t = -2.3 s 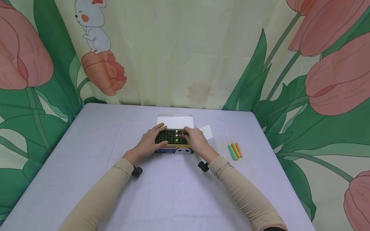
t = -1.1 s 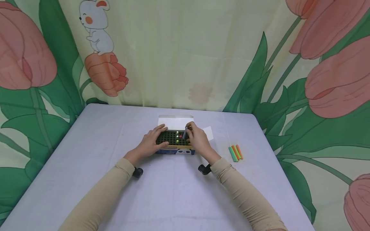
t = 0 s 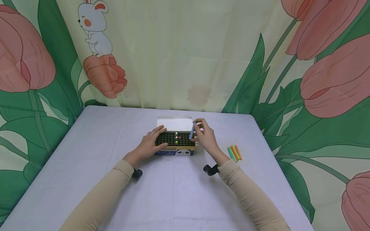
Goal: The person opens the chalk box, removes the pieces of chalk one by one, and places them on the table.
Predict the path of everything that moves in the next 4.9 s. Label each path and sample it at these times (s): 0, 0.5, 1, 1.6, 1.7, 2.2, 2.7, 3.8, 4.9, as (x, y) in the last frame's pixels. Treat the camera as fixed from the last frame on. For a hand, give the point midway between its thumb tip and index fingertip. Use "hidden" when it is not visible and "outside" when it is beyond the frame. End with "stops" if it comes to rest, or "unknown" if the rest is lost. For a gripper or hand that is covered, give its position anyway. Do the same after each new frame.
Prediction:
blue chalk stick: (193, 131) (199, 132) (221, 137) (230, 152) (229, 153) (229, 155) hidden (231, 153) hidden
right hand: (195, 123) (202, 124) (225, 128) (230, 145) (229, 147) (229, 150) (233, 146) (234, 143) (200, 121)

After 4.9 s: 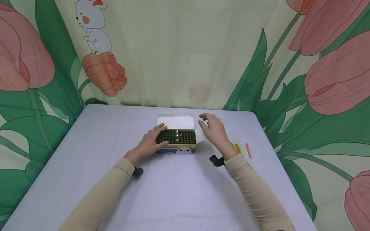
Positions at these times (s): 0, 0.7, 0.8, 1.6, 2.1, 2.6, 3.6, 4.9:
right hand: (201, 119) (181, 134) (181, 136) (181, 137) (182, 136) (182, 134) (184, 130) (189, 124)

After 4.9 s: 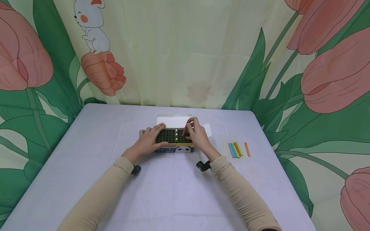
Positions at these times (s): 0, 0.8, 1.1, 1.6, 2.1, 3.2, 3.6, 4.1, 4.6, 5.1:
pink chalk stick: (185, 130) (198, 131) (207, 132) (220, 138) (227, 149) (230, 152) stops
right hand: (188, 123) (200, 123) (208, 125) (222, 130) (228, 141) (231, 146) (231, 147) (229, 145) (225, 127) (204, 111)

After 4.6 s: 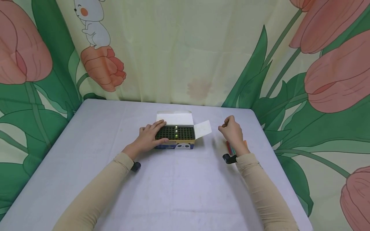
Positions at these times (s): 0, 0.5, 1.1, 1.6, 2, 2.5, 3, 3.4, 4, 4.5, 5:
pale green chalk stick: (176, 131) (176, 131) (176, 131) (176, 131) (176, 130) (177, 130) (177, 130) (177, 129) (178, 128) (180, 127) (186, 125)
right hand: (225, 125) (205, 108) (178, 124) (178, 133) (177, 133) (177, 132) (178, 130) (178, 128) (181, 124) (183, 121) (189, 119)

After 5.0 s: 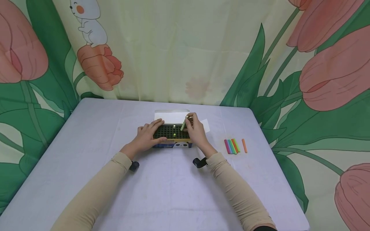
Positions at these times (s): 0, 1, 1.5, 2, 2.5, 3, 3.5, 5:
pale green chalk stick: (184, 124) (220, 129) (224, 146) (226, 148) (225, 149) (227, 150) (225, 149) hidden
right hand: (187, 118) (223, 123) (228, 140) (227, 141) (224, 143) (227, 145) (225, 145) (199, 109)

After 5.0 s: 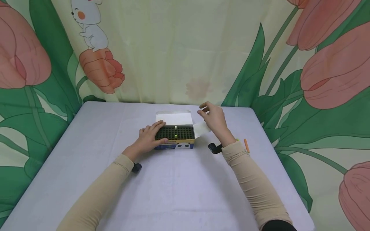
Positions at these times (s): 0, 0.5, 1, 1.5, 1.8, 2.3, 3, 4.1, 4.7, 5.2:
lime green chalk stick: (176, 136) (176, 136) (176, 136) (176, 136) (176, 136) (176, 134) (176, 132) (181, 130) (197, 130) (215, 134)
right hand: (200, 109) (183, 122) (178, 134) (177, 137) (177, 136) (177, 135) (177, 129) (184, 123) (200, 121) (218, 125)

